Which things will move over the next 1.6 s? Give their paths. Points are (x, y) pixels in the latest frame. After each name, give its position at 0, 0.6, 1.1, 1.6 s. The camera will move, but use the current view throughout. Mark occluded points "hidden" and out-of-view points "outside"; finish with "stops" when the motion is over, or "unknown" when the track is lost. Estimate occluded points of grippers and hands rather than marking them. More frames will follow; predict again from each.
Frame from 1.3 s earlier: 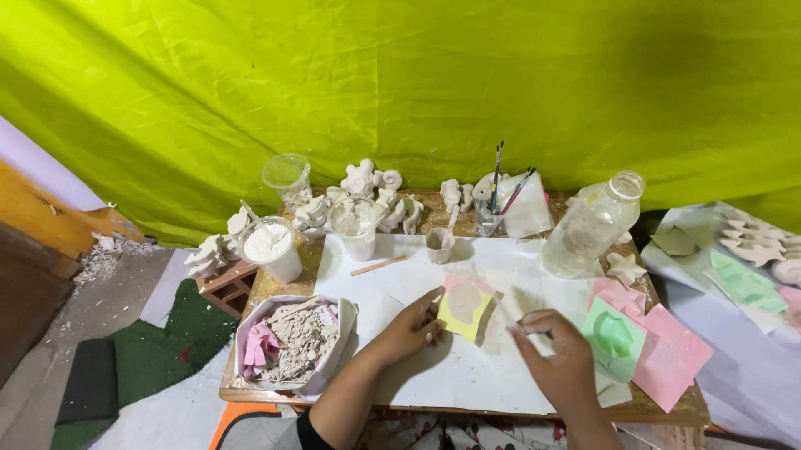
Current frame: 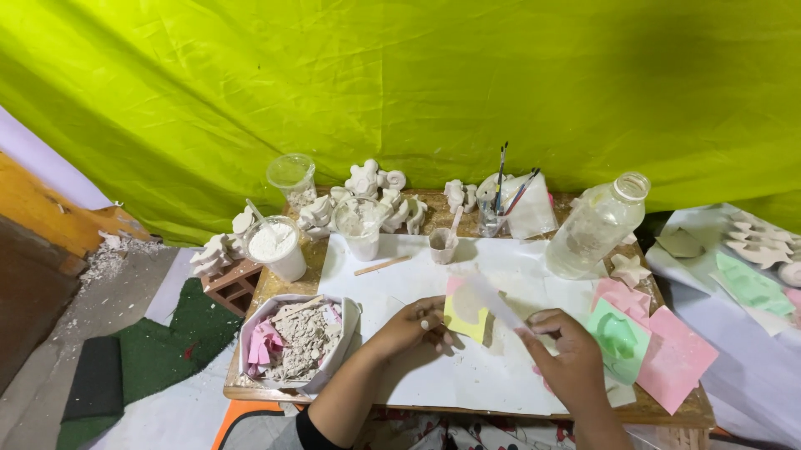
translucent white plastic sheet: (492, 301) (514, 297) (483, 331) (498, 303)

